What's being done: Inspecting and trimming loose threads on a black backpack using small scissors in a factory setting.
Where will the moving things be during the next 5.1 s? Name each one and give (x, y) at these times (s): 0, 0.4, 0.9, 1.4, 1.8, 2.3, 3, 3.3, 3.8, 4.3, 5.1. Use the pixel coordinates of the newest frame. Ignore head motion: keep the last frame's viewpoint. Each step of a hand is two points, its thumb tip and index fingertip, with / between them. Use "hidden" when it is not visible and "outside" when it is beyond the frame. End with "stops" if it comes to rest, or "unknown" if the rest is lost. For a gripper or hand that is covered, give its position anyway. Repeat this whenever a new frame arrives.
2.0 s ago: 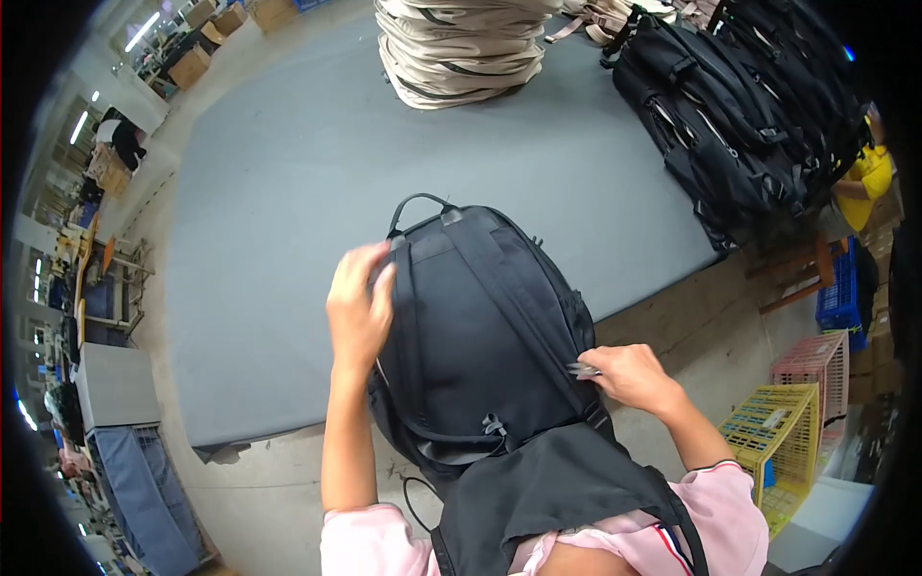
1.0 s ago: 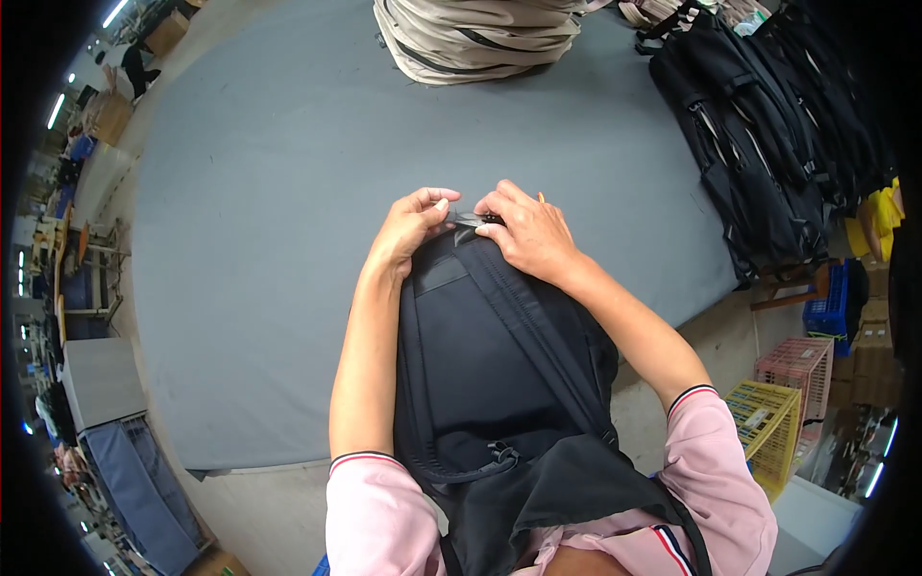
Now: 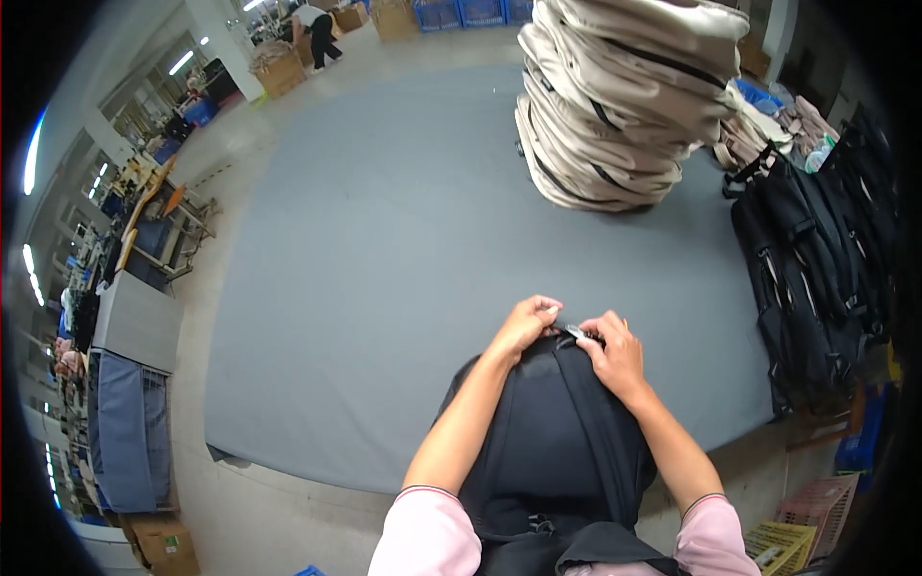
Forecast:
small thread snips with orange cord: (582, 334) (591, 353) stops
left hand: (556, 310)/(562, 307) (477, 325)/(471, 327) (427, 402)/(428, 400) (443, 404)/(437, 398) stops
right hand: (583, 339)/(588, 333) (582, 360)/(593, 346) (574, 353)/(586, 342) stops

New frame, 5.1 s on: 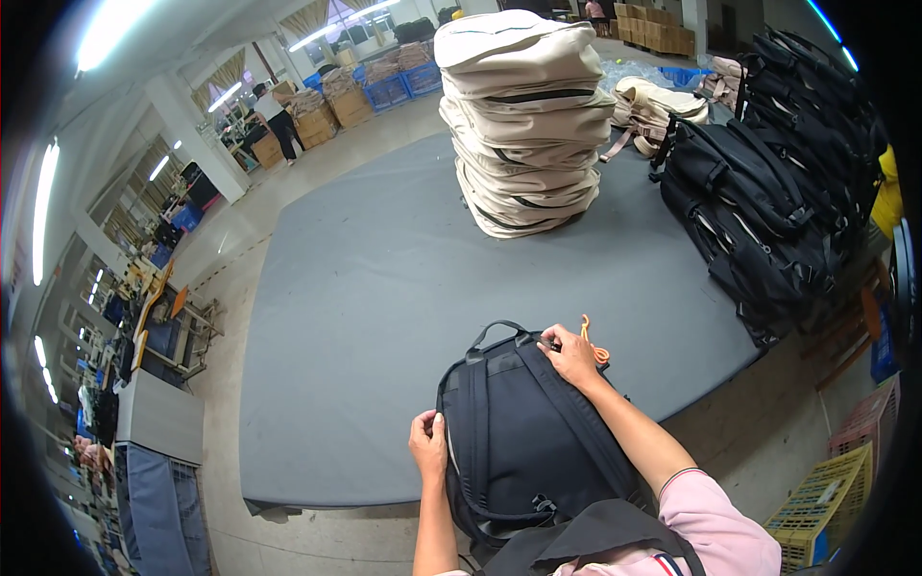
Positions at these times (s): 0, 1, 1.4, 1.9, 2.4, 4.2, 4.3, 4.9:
black backpack: (527, 429) (529, 432) (526, 428) (534, 424) (533, 425) (537, 448) stops
small thread snips with orange cord: (550, 344) (552, 347) (559, 341) (545, 327) (524, 321) (568, 399) stops
left hand: (437, 416)/(434, 414) (421, 415)/(419, 415) (460, 326)/(458, 311) (494, 319)/(487, 306) (531, 352)/(508, 345) (552, 412)/(539, 397) stops
right hand: (539, 346)/(549, 338) (540, 350)/(548, 343) (544, 344)/(551, 342) (536, 330)/(541, 328) (526, 328)/(533, 324) (579, 401)/(579, 387) stops

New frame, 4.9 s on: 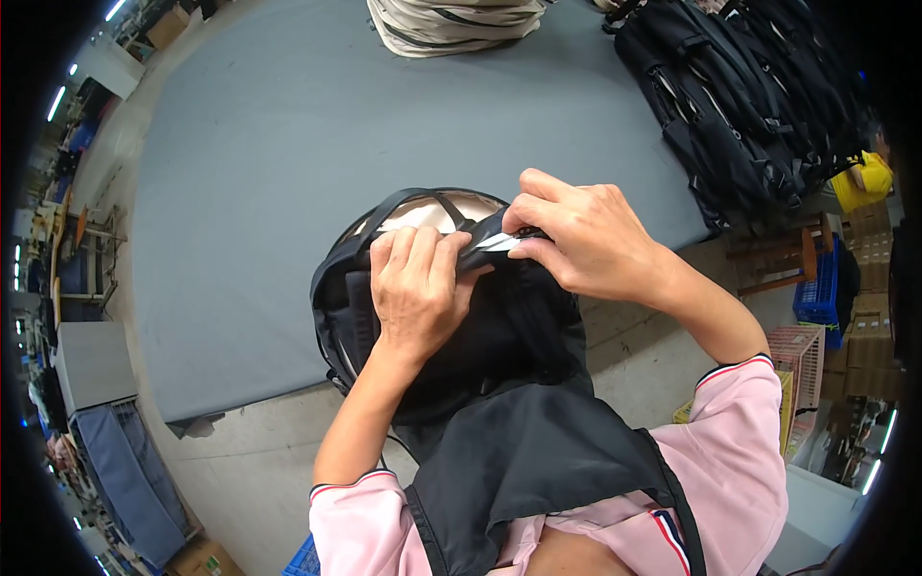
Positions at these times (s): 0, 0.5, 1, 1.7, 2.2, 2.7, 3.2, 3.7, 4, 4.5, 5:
black backpack: (464, 314) (471, 333) (451, 336) (438, 343) (451, 326) (448, 314) (445, 297) (442, 287) (445, 288) (439, 294) (438, 295)
small thread snips with orange cord: (511, 240) (509, 249) (511, 245) (483, 270) (529, 254) (534, 211) (506, 205) (457, 169) (397, 157) (417, 172) (411, 189)
left hand: (483, 263)/(462, 239) (492, 273)/(468, 248) (487, 271)/(463, 248) (462, 275)/(452, 251) (480, 271)/(455, 246) (463, 261)/(445, 232) (344, 245)/(339, 232) (362, 198)/(363, 190) (387, 197)/(373, 196) (392, 209)/(397, 204) (395, 212)/(398, 204)
right hand: (523, 247)/(531, 229) (522, 257)/(525, 238) (518, 257)/(523, 238) (503, 264)/(485, 258) (529, 265)/(534, 241) (514, 232)/(514, 202) (492, 216)/(494, 190) (450, 175)/(442, 153) (406, 161)/(401, 152) (429, 184)/(419, 160) (427, 192)/(419, 177)

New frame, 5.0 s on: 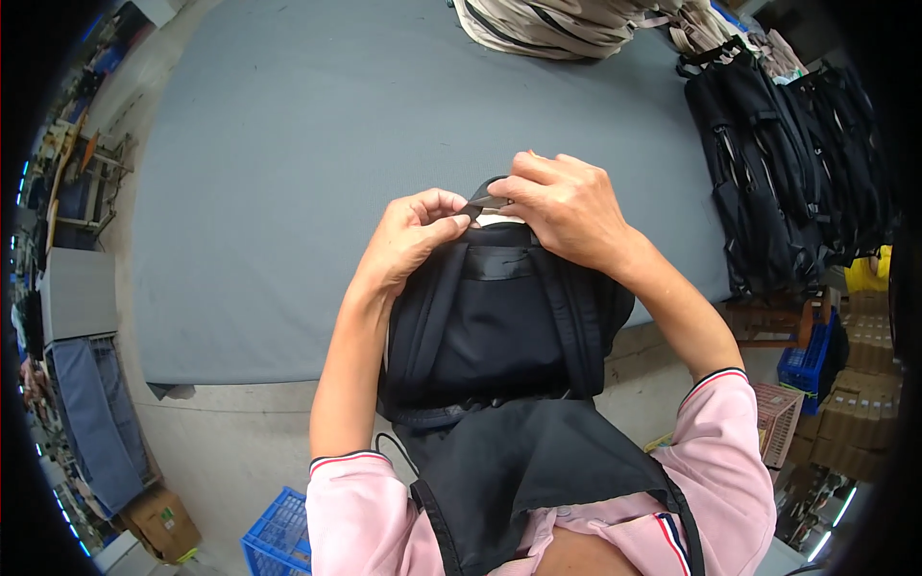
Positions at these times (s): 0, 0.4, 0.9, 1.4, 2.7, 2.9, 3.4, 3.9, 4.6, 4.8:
small thread snips with orange cord: (494, 202) (494, 200) (564, 203) (554, 197) (558, 202) (567, 207) (565, 204) (568, 177) (564, 204) (547, 216)
left hand: (466, 219)/(470, 211) (466, 221)/(469, 215) (479, 190)/(487, 148) (517, 164)/(514, 172) (527, 176)/(526, 174) (540, 182)/(535, 171) (532, 176)/(527, 163) (528, 170)/(525, 160) (527, 169)/(524, 155) (523, 176)/(518, 158)
right hand: (509, 209)/(507, 191) (507, 211)/(503, 191) (547, 208)/(548, 189) (535, 211)/(526, 199) (562, 217)/(553, 191) (568, 226)/(559, 202) (574, 219)/(573, 192) (552, 213)/(548, 177) (564, 217)/(574, 194) (569, 228)/(572, 208)

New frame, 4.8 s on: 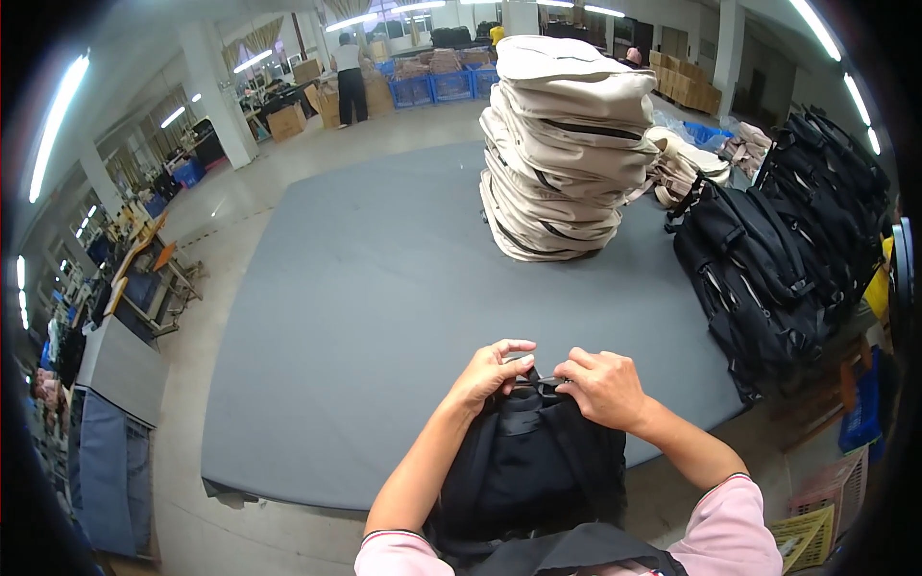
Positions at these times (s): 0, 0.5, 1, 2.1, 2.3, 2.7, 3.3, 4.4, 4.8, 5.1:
black backpack: (530, 464) (517, 451) (518, 460) (524, 447) (528, 452) (529, 443) (530, 443) (539, 435) (538, 428) (542, 427)
small thread snips with orange cord: (549, 382) (636, 438) (627, 439) (617, 415) (618, 420) (618, 409) (575, 383) (561, 319) (557, 363) (538, 375)
left hand: (532, 359)/(532, 346) (411, 472)/(401, 455) (428, 468)/(410, 452) (530, 368)/(525, 365) (527, 366)/(520, 364) (458, 345)/(458, 352) (486, 368)/(467, 342) (543, 345)/(525, 358) (547, 337)/(539, 357) (555, 347)/(547, 361)
right hand: (565, 387)/(564, 374) (625, 440)/(626, 434) (608, 438)/(612, 428) (604, 417)/(615, 419) (604, 420)/(615, 422) (601, 413)/(612, 414) (566, 388)/(575, 375) (556, 323)/(561, 317) (555, 369)/(549, 353) (551, 372)/(548, 365)

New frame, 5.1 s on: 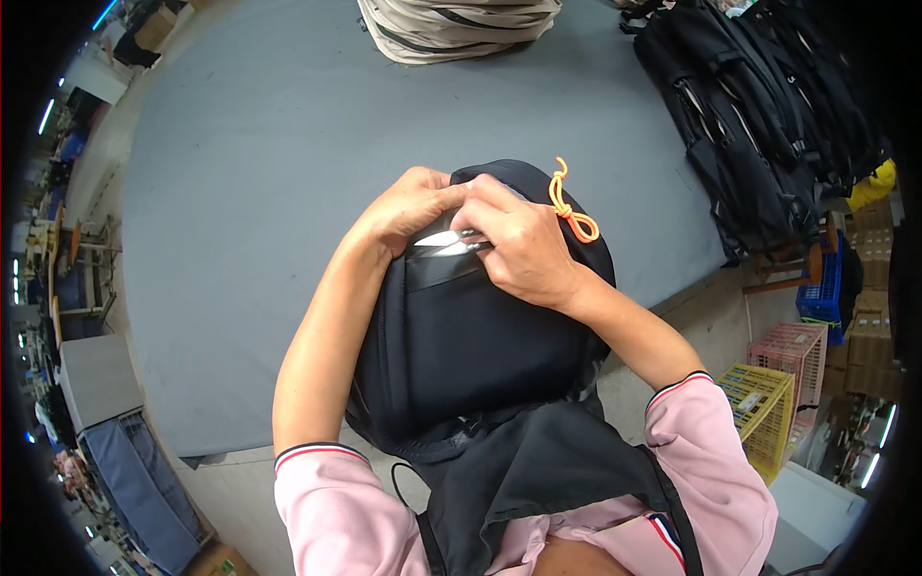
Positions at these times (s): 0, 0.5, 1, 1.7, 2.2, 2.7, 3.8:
small thread snips with orange cord: (457, 240) (533, 251) (510, 241) (527, 252) (526, 248) (552, 227) (511, 247)
right hand: (477, 231)/(470, 224) (531, 261)/(540, 239) (515, 254)/(518, 233) (521, 265)/(525, 237) (531, 245)/(531, 233) (533, 232)/(543, 217) (511, 256)/(519, 240)

